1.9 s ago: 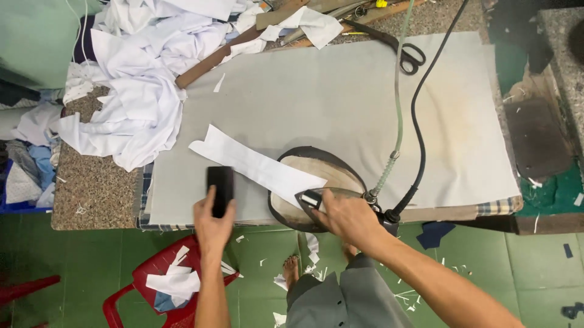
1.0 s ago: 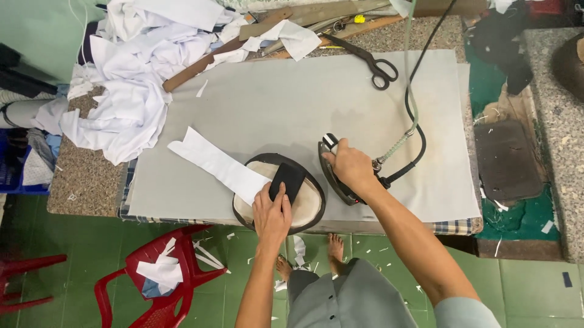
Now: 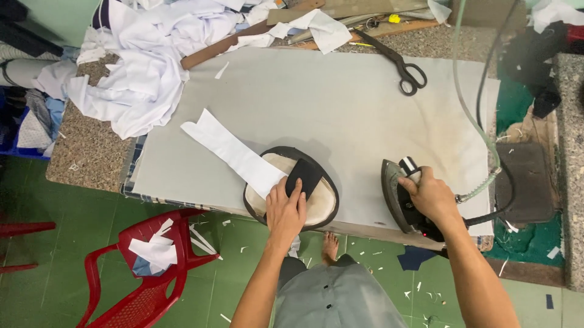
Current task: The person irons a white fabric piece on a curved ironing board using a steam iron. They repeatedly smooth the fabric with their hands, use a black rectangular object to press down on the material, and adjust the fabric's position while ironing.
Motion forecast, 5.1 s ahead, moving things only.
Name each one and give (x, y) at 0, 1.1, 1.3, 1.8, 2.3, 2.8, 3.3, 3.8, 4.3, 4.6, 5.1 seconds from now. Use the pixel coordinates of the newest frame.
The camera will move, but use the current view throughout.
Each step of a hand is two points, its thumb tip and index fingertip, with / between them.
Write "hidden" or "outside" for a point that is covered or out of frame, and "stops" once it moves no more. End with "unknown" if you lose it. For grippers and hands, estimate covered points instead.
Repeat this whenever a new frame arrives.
steam iron: (412, 200) (367, 172) (367, 179) (370, 184) (370, 186) (371, 184) (319, 194) (301, 178) (304, 184) stops
white fabric collar piece: (237, 155) (237, 155) (236, 160) (274, 206) (289, 214) (285, 219) (283, 213) (280, 215) (282, 230) (277, 211) (280, 212)
black rectangular block: (303, 179) (157, 166) stops
left hand: (303, 193)/(300, 181) (222, 169)/(215, 156) (282, 191)/(268, 169) (284, 204)/(267, 183) (297, 212)/(293, 192) (292, 214)/(287, 190) (287, 217)/(279, 191) (283, 225)/(273, 190) (306, 217)/(280, 171) (266, 207)/(246, 184) (280, 214)/(276, 192)
right hand: (398, 178)/(422, 175) (359, 154)/(377, 148) (360, 162)/(376, 158) (360, 166)/(377, 162) (360, 168)/(377, 156) (362, 175)/(376, 157) (310, 178)/(330, 162) (292, 150)/(309, 156) (291, 157)/(308, 166) (293, 157)/(313, 162) (290, 159)/(309, 166)

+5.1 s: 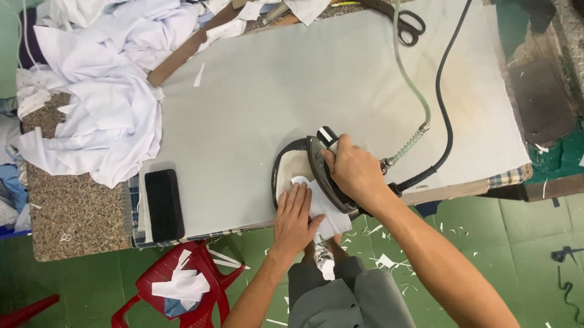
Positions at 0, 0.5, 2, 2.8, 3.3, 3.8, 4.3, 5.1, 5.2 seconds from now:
steam iron: (343, 177) (347, 193) (341, 186) (341, 185) (340, 183) (338, 179) (333, 174) (329, 171) (328, 170)
right hand: (323, 152)/(343, 153) (327, 180)/(349, 174) (325, 184)/(342, 176) (324, 183)/(342, 175) (323, 181)/(343, 174) (322, 179)/(339, 171) (317, 172)/(334, 164) (313, 174)/(329, 163) (312, 174)/(328, 162)

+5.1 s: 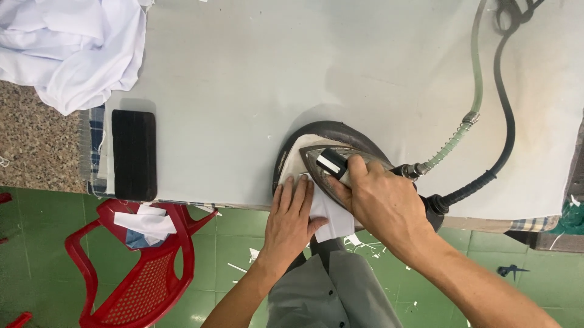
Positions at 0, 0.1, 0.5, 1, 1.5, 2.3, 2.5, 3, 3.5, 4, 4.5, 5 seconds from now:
steam iron: (358, 184) (357, 183) (347, 175) (338, 184) (336, 198) (335, 201) (335, 200) (332, 198) (330, 199) (330, 200) (331, 197) (313, 178)
white fabric collar piece: (329, 213) (330, 214) (330, 212) (320, 216) (328, 226) stops
black rectangular block: (134, 155) (134, 155) (134, 155) (134, 155) (134, 155) (153, 144) (149, 128) (146, 128) (146, 123) (158, 125) (170, 132) (184, 151)
left hand: (330, 219)/(311, 182) (330, 219)/(312, 183) (329, 219)/(309, 184) (342, 229)/(301, 201) (288, 217)/(257, 199) (189, 167)/(146, 146) (193, 150)/(158, 126) (268, 165)/(271, 140) (172, 140)/(133, 118) (184, 146)/(142, 125) (186, 161)/(156, 133) (207, 157)/(180, 137)
right hand: (336, 182)/(360, 172) (335, 182)/(358, 172) (320, 173)/(343, 159) (304, 165)/(327, 164) (307, 166)/(327, 169) (310, 169)/(335, 164) (312, 168)/(336, 157) (309, 170)/(333, 167) (308, 169)/(332, 169) (304, 170)/(333, 172) (303, 168)/(333, 170) (277, 164)/(303, 159)

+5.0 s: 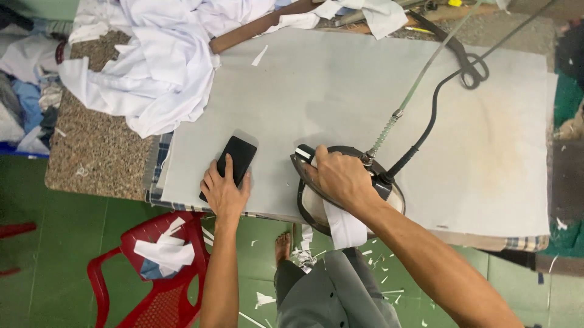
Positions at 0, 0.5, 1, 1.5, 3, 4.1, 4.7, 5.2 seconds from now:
steam iron: (336, 179) (349, 183) (373, 192) (468, 218) (509, 185) stops
white fabric collar piece: (346, 225) (346, 225) (346, 225) (346, 225) (373, 251) (329, 229) (336, 274) (340, 266)
black rectangular block: (230, 168) (255, 202) (297, 183) (365, 184) (245, 163) (208, 162) stops
left hand: (246, 174)/(228, 157) (267, 210)/(246, 198) (307, 198)/(287, 175) (364, 195)/(366, 176) (260, 173)/(251, 151) (316, 230)/(319, 234) (311, 262)/(300, 266) (311, 256)/(298, 263)
right hand: (308, 169)/(328, 167) (316, 179)/(333, 173) (338, 192)/(350, 181) (436, 208)/(442, 195) (373, 266)/(379, 269) (352, 268)/(371, 242) (365, 247)/(358, 242) (369, 248)/(362, 247)

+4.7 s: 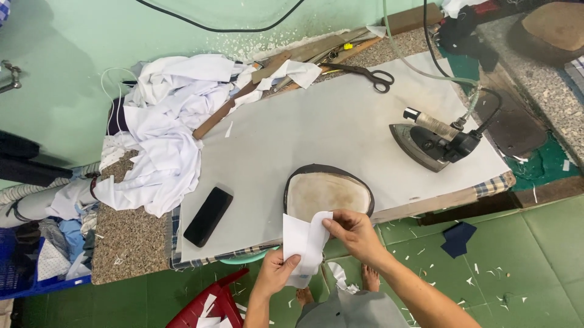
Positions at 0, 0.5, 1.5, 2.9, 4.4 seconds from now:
steam iron: (431, 141) (431, 141) (429, 141) (342, 202) (433, 140)
white fabric collar piece: (304, 246) (305, 239) (324, 208) (311, 209) (270, 251)
left hand: (298, 257)/(295, 268) (300, 255)/(295, 267) (323, 222)/(318, 217) (320, 224)/(316, 205) (236, 230)/(240, 234)
right hand: (325, 222)/(320, 221) (325, 220)/(322, 222) (427, 136)/(426, 118) (330, 203)/(344, 192) (369, 159)/(373, 145)

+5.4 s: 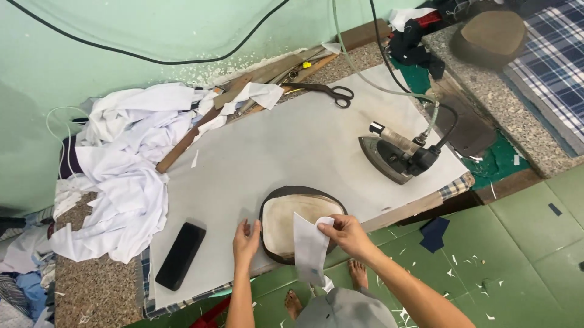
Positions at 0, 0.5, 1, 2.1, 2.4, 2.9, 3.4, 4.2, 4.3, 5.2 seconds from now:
white fabric collar piece: (310, 246) (307, 245) (285, 252) (275, 230) (272, 238) (260, 246) (268, 240) (269, 251) stops
left hand: (259, 222)/(251, 223) (289, 245)/(284, 231) (284, 254)/(286, 251) (297, 239)/(282, 216) (302, 239)/(292, 214) (288, 233)/(282, 214) (284, 231)/(279, 224) (297, 244)/(289, 247) (293, 243)/(291, 246) (292, 242)/(300, 239)
right hand: (317, 226)/(316, 228) (307, 228)/(321, 236) (300, 219)/(299, 227) (299, 227)/(296, 237) (301, 233)/(297, 243) (311, 223)/(310, 210) outside (298, 241)/(298, 235) (302, 239)/(300, 237) (320, 234)/(309, 238)

